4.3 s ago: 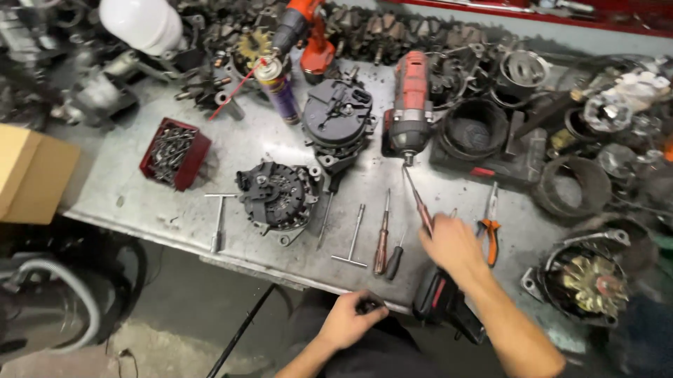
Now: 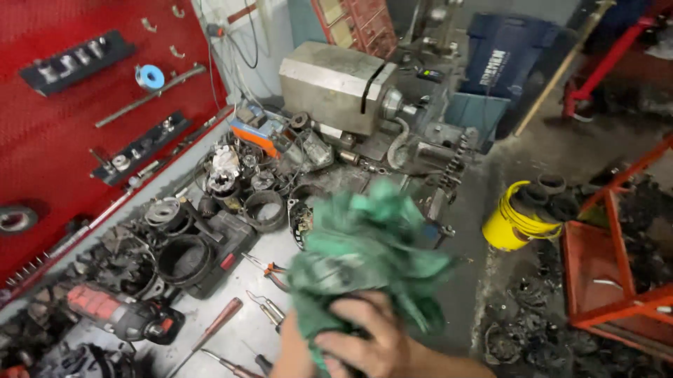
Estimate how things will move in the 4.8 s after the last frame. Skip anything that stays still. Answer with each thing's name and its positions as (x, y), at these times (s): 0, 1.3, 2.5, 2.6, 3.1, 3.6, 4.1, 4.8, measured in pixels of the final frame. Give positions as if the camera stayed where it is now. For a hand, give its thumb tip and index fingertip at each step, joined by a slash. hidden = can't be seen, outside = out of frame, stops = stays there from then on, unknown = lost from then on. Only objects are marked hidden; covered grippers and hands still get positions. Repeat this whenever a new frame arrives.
green rag: (368, 262) outside outside outside outside outside (403, 346) (402, 366)
right hand: (323, 354)/(323, 331) (455, 333)/(463, 319) (445, 376)/(435, 324) outside/(441, 329) outside/(477, 343) outside outside/(440, 371) outside/(433, 371)

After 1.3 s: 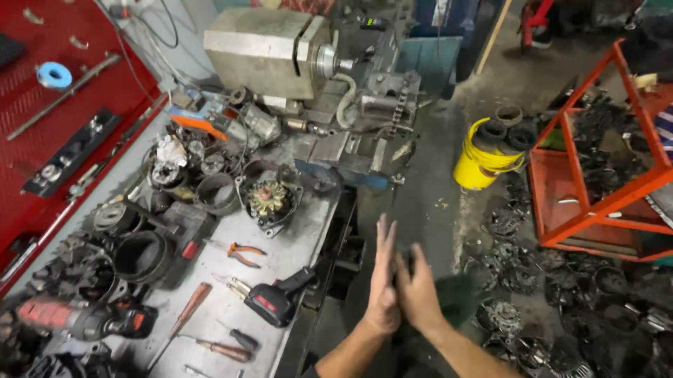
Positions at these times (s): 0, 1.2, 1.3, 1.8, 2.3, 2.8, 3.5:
green rag: (431, 302) (378, 307) (369, 306) (385, 304) (403, 322) (357, 280) (352, 296)
left hand: (395, 294)/(402, 225) (355, 284)/(377, 276) (354, 281)/(373, 278) (340, 273)/(354, 272) (319, 311)/(328, 306) (351, 338)/(354, 328) (327, 308)/(327, 298)
right hand: (400, 258)/(410, 246) (374, 292)/(366, 251) (387, 299)/(374, 255) (407, 318)/(403, 259) outside/(369, 305) (404, 306)/(388, 293) (375, 302)/(378, 293)

